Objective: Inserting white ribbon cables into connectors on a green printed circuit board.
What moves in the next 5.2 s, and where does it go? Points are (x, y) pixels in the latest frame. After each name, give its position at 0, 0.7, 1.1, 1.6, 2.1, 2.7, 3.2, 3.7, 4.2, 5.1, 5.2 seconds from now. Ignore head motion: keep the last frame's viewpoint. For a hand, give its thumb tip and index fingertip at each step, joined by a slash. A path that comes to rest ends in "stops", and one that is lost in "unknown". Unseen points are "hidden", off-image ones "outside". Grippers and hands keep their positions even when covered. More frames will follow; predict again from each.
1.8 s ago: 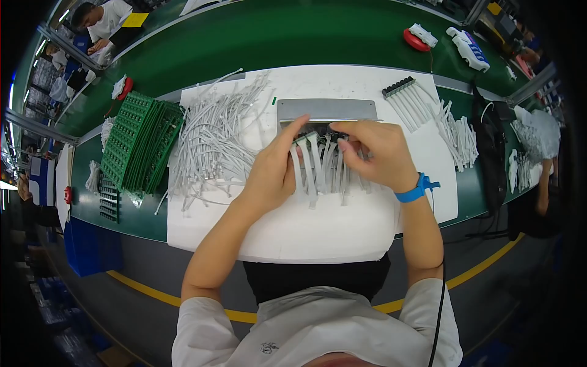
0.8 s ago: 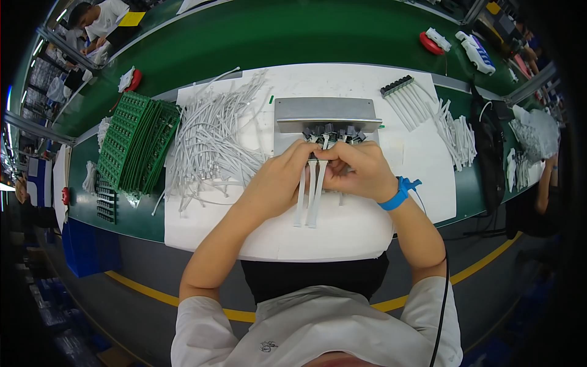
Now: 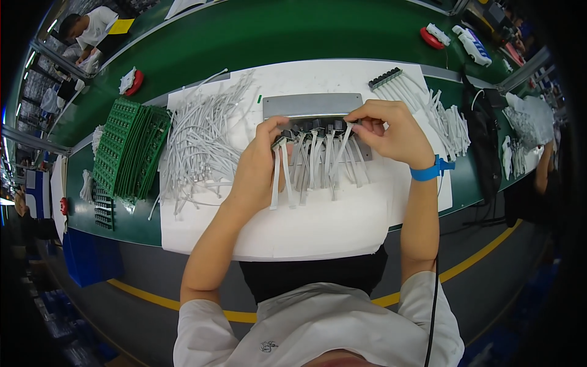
short green circuit board strip with white ribbon cables: (279, 142) (303, 153) (308, 151) (306, 165) (304, 163) (286, 136) hidden hidden hidden hidden hidden
long green circuit board strip with white ribbon cables: (386, 80) (386, 80) (386, 80) (386, 80) (386, 80) (386, 80) (386, 80) (385, 80) (381, 86) (284, 143) (281, 137)
left hand: (285, 147)/(282, 120) (299, 160)/(295, 147) (305, 164)/(304, 142) (306, 177)/(300, 158) (299, 180)/(298, 159) (276, 153)/(281, 128) (283, 149)/(281, 130) (289, 147)/(288, 142) (292, 148)/(291, 147) (276, 141)/(288, 122) (276, 137)/(281, 121)
right hand: (360, 128)/(353, 120) (318, 159)/(310, 141) (318, 164)/(310, 152) (314, 174)/(307, 162) (314, 172)/(311, 164) (365, 134)/(362, 128) (375, 131)/(369, 123) (393, 83)/(382, 68) (374, 87)/(393, 87) (320, 152)/(307, 134) (324, 142)/(318, 121)

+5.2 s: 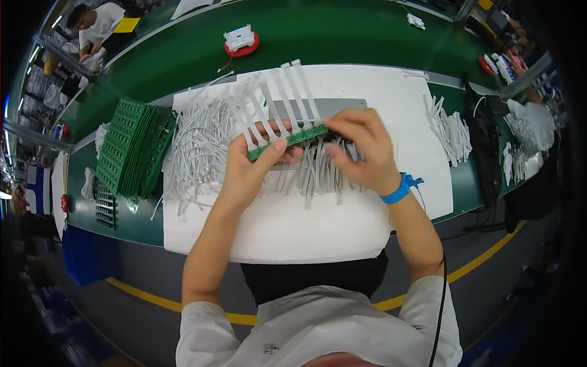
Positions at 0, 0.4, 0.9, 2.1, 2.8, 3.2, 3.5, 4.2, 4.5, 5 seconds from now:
long green circuit board strip with white ribbon cables: (288, 141) (298, 146) (299, 157) (302, 164) (276, 142) (281, 141) (293, 155) (301, 163) (304, 164) (278, 143)
left hand: (283, 141)/(288, 126) (299, 157)/(296, 138) (303, 170)/(310, 143) (309, 179)/(307, 156) (288, 151)/(282, 127) (286, 151)/(285, 132) (304, 161)/(302, 144) (312, 172)/(307, 158) (311, 172)/(307, 160) (291, 147)/(285, 129)
right hand: (329, 148)/(325, 126) (329, 142)/(330, 131) (324, 163)/(317, 145) (322, 174)/(323, 161) (370, 132)/(365, 118) (366, 140)/(357, 130) (352, 142)/(347, 127) (327, 170)/(322, 157) (327, 171)/(327, 160) (353, 139)/(346, 129)

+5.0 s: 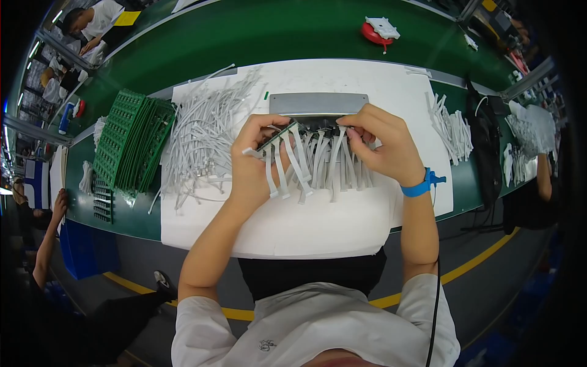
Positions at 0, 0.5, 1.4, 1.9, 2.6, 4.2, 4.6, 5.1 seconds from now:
long green circuit board strip with white ribbon cables: (277, 136) (296, 143) (302, 153) (275, 139) (278, 125) (291, 131) (304, 143) (315, 157)
left hand: (290, 140)/(284, 122) (303, 150)/(301, 133) (313, 166)/(301, 151) (289, 141)/(278, 126) (288, 137)/(276, 110) (289, 148)/(291, 117) (297, 156)/(306, 129) (317, 173)/(322, 141)
right hand: (354, 133)/(347, 123) (333, 147)/(327, 134) (321, 162)/(323, 152) (328, 147)/(323, 137) (331, 136)/(320, 121) (342, 129)/(335, 119) (327, 150)/(319, 131) (328, 163)/(321, 151)

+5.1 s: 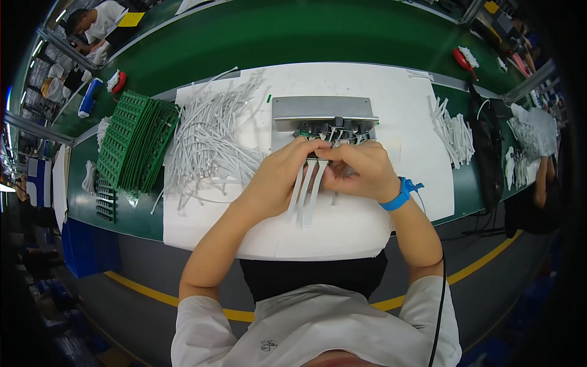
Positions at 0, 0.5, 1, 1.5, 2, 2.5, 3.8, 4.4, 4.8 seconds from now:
long green circuit board strip with white ribbon cables: (316, 160) (308, 157) (285, 135) (290, 135) (297, 138) (309, 159) (307, 159) hidden hidden
bunch of small circuit boards with white ribbon cables: (334, 136) (334, 136) (334, 136) (334, 136) (334, 136) (334, 136) (334, 136) (334, 136) (329, 148)
left hand: (318, 176)/(323, 144) (310, 168)/(316, 141) (286, 146)/(284, 115) (292, 147)/(282, 116) (293, 152)/(291, 125) (296, 167)/(304, 125) (300, 172)/(300, 149) (274, 143)/(276, 120) (290, 149)/(288, 125)
right hand: (329, 166)/(322, 154) (327, 160)/(321, 152) (391, 136)/(383, 127) (383, 139)/(386, 131) (380, 125)/(391, 130) (324, 166)/(314, 150) (325, 166)/(322, 160) (374, 133)/(381, 107) (316, 166)/(373, 124)

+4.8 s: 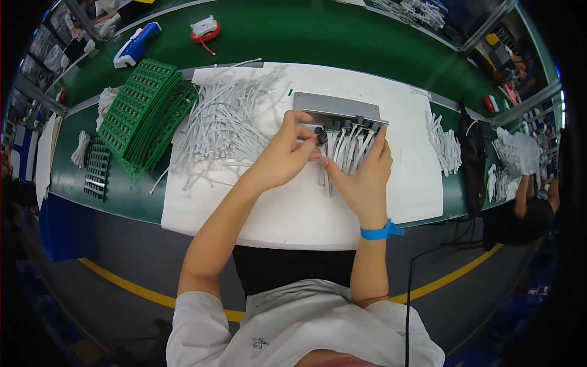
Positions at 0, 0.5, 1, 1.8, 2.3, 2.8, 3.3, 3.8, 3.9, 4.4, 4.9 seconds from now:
bunch of small circuit boards with white ribbon cables: (347, 144) (346, 141) (351, 146) (344, 144) (347, 153) (351, 156) (334, 150) (332, 145) (333, 145) (359, 157) (427, 171)
left hand: (308, 142)/(308, 120) (316, 128)/(313, 123) (338, 152)/(335, 139) (327, 143)/(330, 134) (332, 145)/(330, 138) (330, 147)/(328, 140) (307, 192)/(303, 161) (303, 177)/(321, 156) (305, 177)/(319, 161) (321, 188)/(327, 182) (320, 184)/(326, 180)
right hand: (330, 160)/(384, 128) (344, 160)/(386, 123) (350, 161)/(389, 126) (322, 153)/(379, 122) (364, 170)/(374, 129) (361, 168)/(366, 134) (319, 187)/(368, 129) (348, 173)/(365, 128) (350, 171)/(367, 130) (365, 183)/(385, 148) (414, 190)/(415, 179)

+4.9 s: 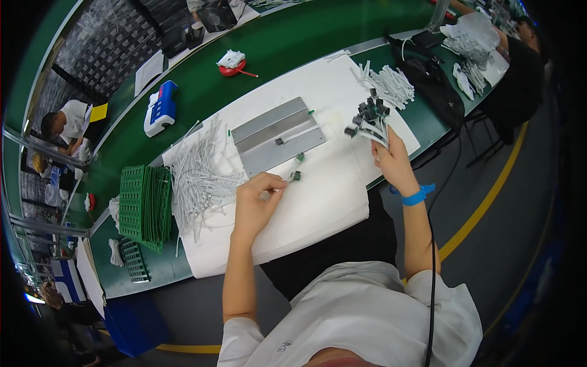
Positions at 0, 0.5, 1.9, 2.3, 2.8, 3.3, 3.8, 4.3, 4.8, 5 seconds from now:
bunch of small circuit boards with white ribbon cables: (371, 119) (374, 128) (465, 78) (462, 73) (465, 67) stops
few small circuit boards with white ribbon cables: (291, 165) (308, 124) (314, 124) (311, 122) (377, 115) (394, 107) (402, 122) (471, 76) hidden hidden
left hand: (282, 188)/(284, 183) (297, 142)/(298, 138) (293, 149)/(299, 145) (295, 149)/(300, 143) (366, 128)/(368, 122) (391, 120)/(387, 110) (382, 121)/(381, 110) (372, 132)/(372, 130) (374, 131)/(372, 129) (365, 131)/(362, 129)
right hand: (374, 143)/(370, 133) (376, 150)/(378, 127) (465, 86)/(476, 80) (453, 81)/(470, 74) (386, 116)/(380, 102) (394, 111)/(382, 122) (412, 104)/(401, 111) (478, 65)/(474, 73) (474, 64)/(481, 70) (460, 55)/(473, 59)

